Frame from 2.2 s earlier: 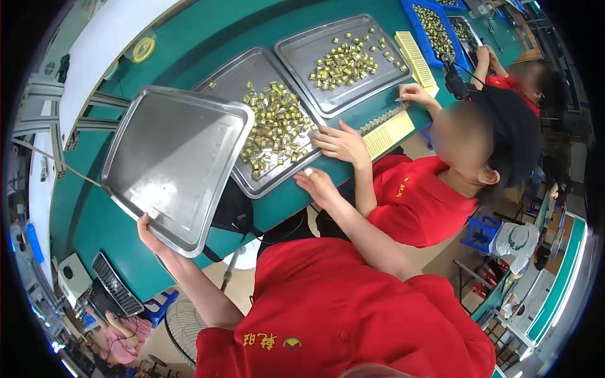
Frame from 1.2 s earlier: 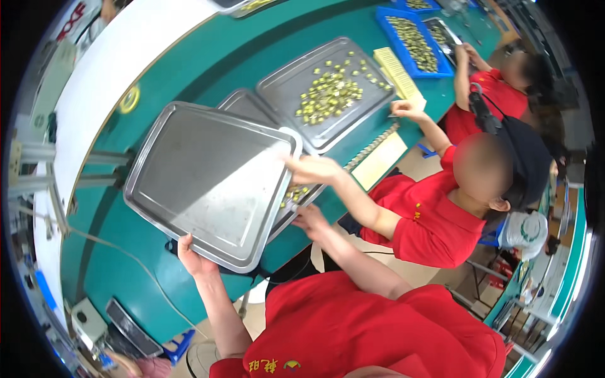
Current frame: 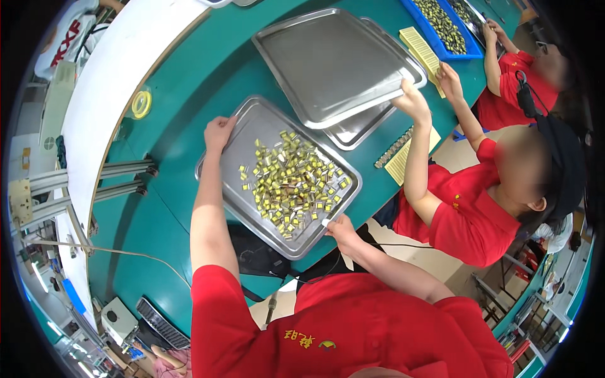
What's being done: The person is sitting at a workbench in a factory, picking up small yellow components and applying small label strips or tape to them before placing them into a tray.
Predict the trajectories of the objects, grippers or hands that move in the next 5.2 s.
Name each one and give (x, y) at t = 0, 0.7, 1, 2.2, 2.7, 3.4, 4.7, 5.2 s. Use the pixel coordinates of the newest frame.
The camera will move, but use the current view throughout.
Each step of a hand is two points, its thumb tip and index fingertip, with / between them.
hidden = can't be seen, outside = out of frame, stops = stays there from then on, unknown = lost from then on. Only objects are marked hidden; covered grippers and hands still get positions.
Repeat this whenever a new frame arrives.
metal tray of yellow components: (279, 178) (238, 189) (221, 179) (300, 61) (436, 130) (438, 174) (488, 94) (495, 69)
left hand: (234, 118)/(227, 122) (164, 137)/(166, 136) (145, 128)/(147, 129) outside (448, 51)/(444, 53) (451, 102)/(442, 103) (485, 40)/(480, 40) (490, 29)/(486, 30)
right hand: (322, 220)/(321, 214) (303, 228)/(307, 216) (294, 225)/(300, 209) (388, 173)/(392, 165) (459, 201)/(462, 197) (448, 229)/(449, 228) (514, 134)/(513, 135) (524, 99)/(523, 99)

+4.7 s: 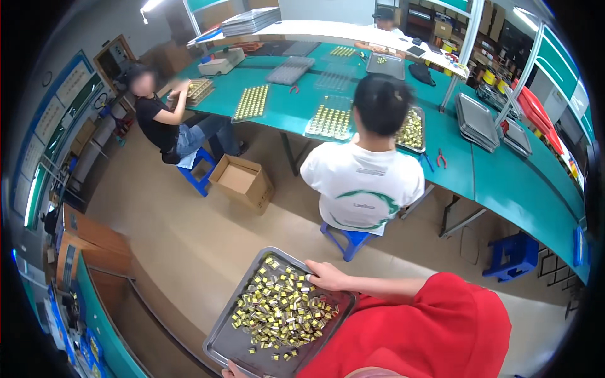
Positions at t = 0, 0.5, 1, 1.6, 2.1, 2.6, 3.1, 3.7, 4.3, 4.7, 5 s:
metal tray of yellow components: (279, 315) (222, 292) (180, 244) (152, 206) (149, 178) (150, 142) (153, 141) (154, 140) (158, 139) (168, 111) (172, 98)
left hand: (226, 362)/(234, 369) (198, 344)/(205, 349) (153, 280)/(154, 283) (124, 235)/(125, 241) (125, 199)/(124, 205) (129, 152)/(129, 156) (131, 153)/(131, 157) (128, 151)/(129, 154) (134, 150)/(133, 154) (148, 113)/(147, 117) (151, 102)/(150, 105)
right hand: (309, 277)/(307, 268) (235, 249)/(234, 242) (203, 211)/(203, 206) (169, 182)/(171, 178) (168, 158)/(171, 155) (170, 129)/(173, 127) (171, 128)/(175, 125) (173, 129)/(176, 127) (175, 127)/(178, 124) (182, 105)/(185, 105) (186, 92)/(189, 91)

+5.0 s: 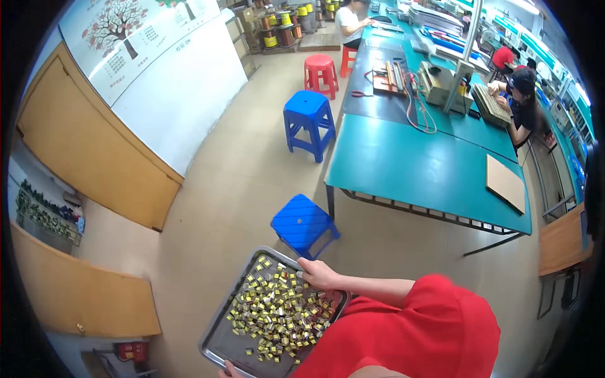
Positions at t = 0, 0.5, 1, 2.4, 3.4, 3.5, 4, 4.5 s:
metal tray of yellow components: (272, 315) (214, 246) (200, 142) (262, 40) (304, 35) (310, 31) (353, 15) (364, 32)
left hand: (223, 362)/(228, 366) (178, 294)/(178, 301) (174, 200)/(170, 205) (245, 77)/(239, 77) (293, 58)/(294, 62) (293, 56)/(295, 61) (295, 51)/(295, 58) (324, 62)/(324, 68)
right hand: (302, 274)/(302, 266) (269, 238)/(274, 234) (259, 178)/(266, 179) (298, 105)/(302, 109) (333, 86)/(335, 89) (337, 85)/(340, 87) (358, 63)/(361, 63) (383, 80)/(385, 82)

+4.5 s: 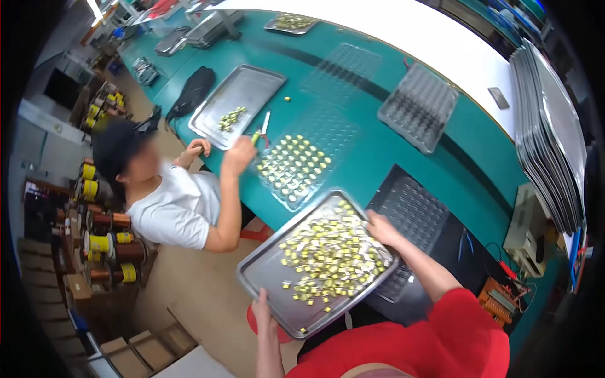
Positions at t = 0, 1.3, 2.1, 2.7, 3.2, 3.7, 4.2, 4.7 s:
metal tray of yellow components: (320, 263) (357, 238) (356, 224) (358, 217) (356, 222) stops
left hand: (261, 290)/(265, 287) (313, 267)/(313, 261) (301, 277)/(297, 266) (291, 251)/(294, 250) (292, 248)/(291, 240) (302, 275)/(303, 271) (299, 323)/(295, 320) unknown
right hand: (368, 223)/(367, 218) (406, 197)/(407, 194) (386, 174)/(379, 167) (434, 249)/(422, 248) unknown

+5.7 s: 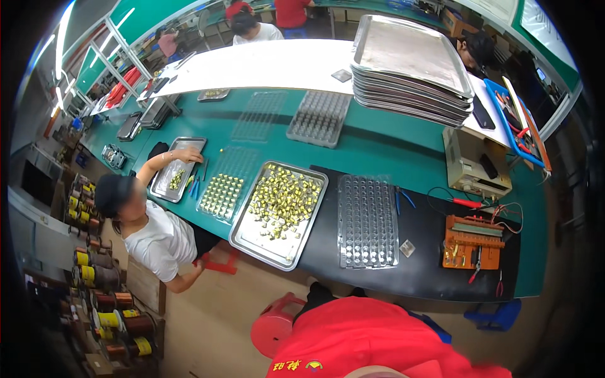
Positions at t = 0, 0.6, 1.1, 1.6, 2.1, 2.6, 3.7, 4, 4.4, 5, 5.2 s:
right hand: (408, 319)/(411, 317) (404, 299)/(405, 294) (358, 293)/(356, 291) (363, 291)/(364, 291) (377, 284)/(376, 290) (366, 298)/(362, 296) (370, 305)/(368, 304) (347, 291)/(348, 289) (347, 294)/(349, 288) (412, 310)/(410, 309) (415, 329)/(413, 328)

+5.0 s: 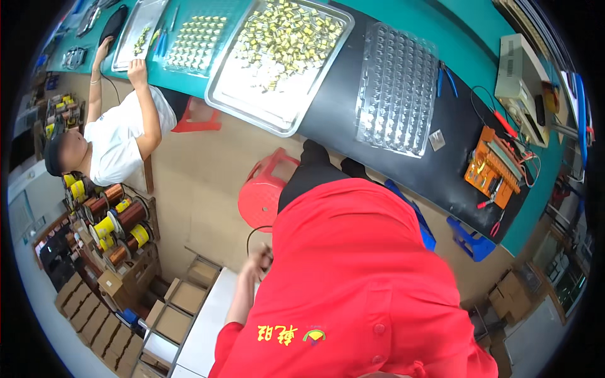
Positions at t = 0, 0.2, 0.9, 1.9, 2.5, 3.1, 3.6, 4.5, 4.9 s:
black waist bag: hidden hidden hidden (488, 165) (458, 142) (455, 137) stops
left hand: (266, 245)/(270, 251) (266, 225)/(271, 231) (230, 156)/(239, 158) (240, 121)/(241, 113) (255, 167)/(261, 168) (291, 186)/(291, 181) (288, 196)/(291, 194) (267, 169)/(263, 175) (263, 181)/(258, 183)
right hand: (407, 212)/(404, 208) (404, 233)/(402, 229) (373, 268)/(368, 259) (530, 193)/(529, 177) (465, 184)/(472, 174) (439, 182)/(437, 156) (384, 192)/(385, 195) (413, 195)/(417, 191) (422, 140)/(426, 131)

